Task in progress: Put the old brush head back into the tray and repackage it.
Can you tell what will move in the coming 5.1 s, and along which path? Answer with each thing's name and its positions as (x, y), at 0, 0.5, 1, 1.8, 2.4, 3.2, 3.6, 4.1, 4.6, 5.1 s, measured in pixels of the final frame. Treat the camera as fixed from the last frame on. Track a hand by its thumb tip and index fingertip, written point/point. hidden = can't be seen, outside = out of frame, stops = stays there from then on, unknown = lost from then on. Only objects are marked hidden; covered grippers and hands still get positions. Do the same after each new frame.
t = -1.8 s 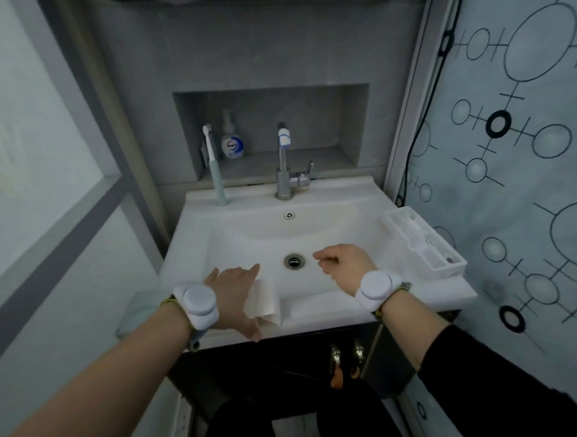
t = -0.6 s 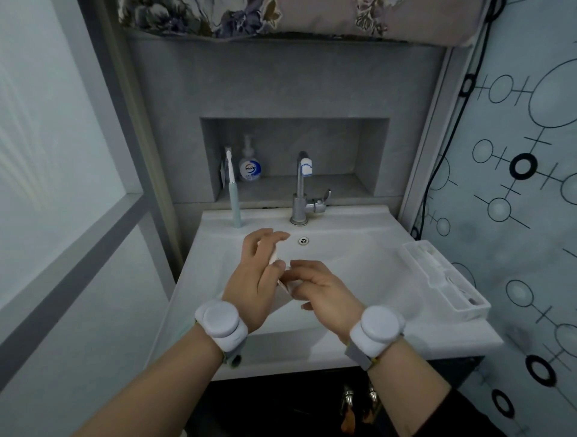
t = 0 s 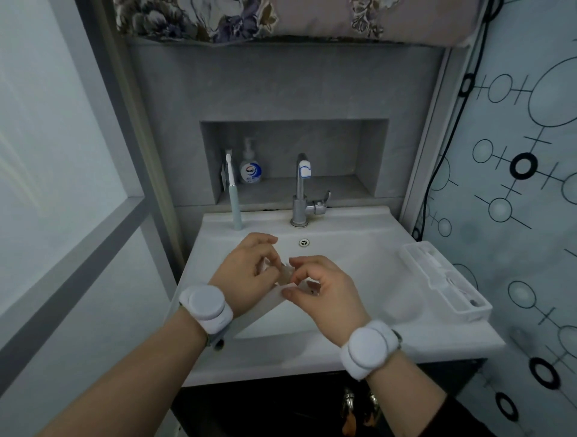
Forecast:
white and teal cardboard toothbrush box: (248, 315) (231, 328) (241, 292) (236, 301) (276, 281) (282, 280) (278, 283) (288, 293) (289, 293) (300, 299)
white plastic packaging tray: (444, 279) (444, 279) (444, 279) (444, 279) (437, 270) (354, 272) (352, 286) (330, 294) (320, 284) (315, 292)
left hand: (278, 268)/(281, 269) (281, 263)/(280, 255) (258, 256)/(276, 227) (292, 277)/(272, 217) (302, 301)/(296, 241) (302, 304)/(298, 254) (298, 312)/(298, 244) (301, 323)/(305, 248) (307, 319)/(297, 248) (320, 326)/(306, 254)
right hand: (283, 290)/(289, 286) (287, 283)/(291, 284) (279, 259)/(280, 255) (283, 265)/(279, 256) (416, 287)/(440, 261) (356, 301)/(347, 246) (361, 309)/(338, 257) (337, 316)/(315, 259) (371, 259)/(365, 249) (334, 275)/(326, 264)

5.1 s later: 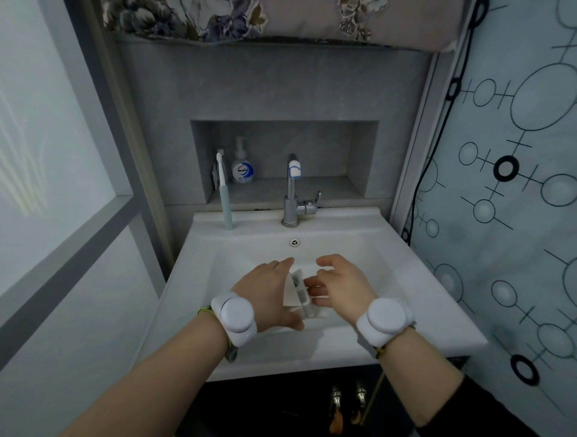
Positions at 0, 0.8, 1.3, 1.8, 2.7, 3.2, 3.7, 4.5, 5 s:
white and teal cardboard toothbrush box: (287, 297) (252, 295) (240, 291) (250, 290) (247, 293) (247, 295) (248, 295) (255, 276) (307, 268)
left hand: (306, 324)/(294, 253) (286, 233)/(258, 215) (218, 208)/(246, 221) (215, 242)/(238, 220) (229, 235)/(212, 197) (227, 233)/(232, 218) (225, 230)/(224, 219) (294, 315)/(220, 257) (277, 303)/(288, 237)
right hand: (320, 274)/(313, 263) (277, 255)/(275, 225) (274, 227)/(261, 219) (262, 211)/(259, 211) (267, 207)/(261, 218) (256, 222)/(259, 231) (255, 221)/(255, 224) (263, 221)/(267, 215) (338, 303)/(305, 226)

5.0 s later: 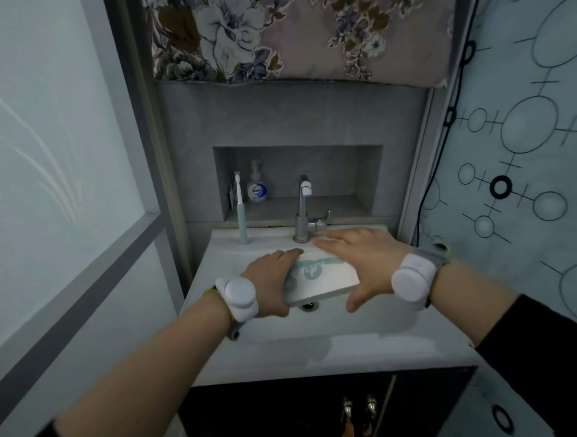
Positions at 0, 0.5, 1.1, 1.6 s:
white and teal cardboard toothbrush box: (317, 276) (376, 236) (341, 204) (322, 204)
left hand: (290, 307)/(300, 248) (310, 266)/(306, 239) (288, 227)/(285, 216) (291, 221)/(291, 210)
right hand: (345, 306)/(315, 237) (395, 267)/(412, 248) (348, 219)/(362, 204) (333, 213)/(341, 197)

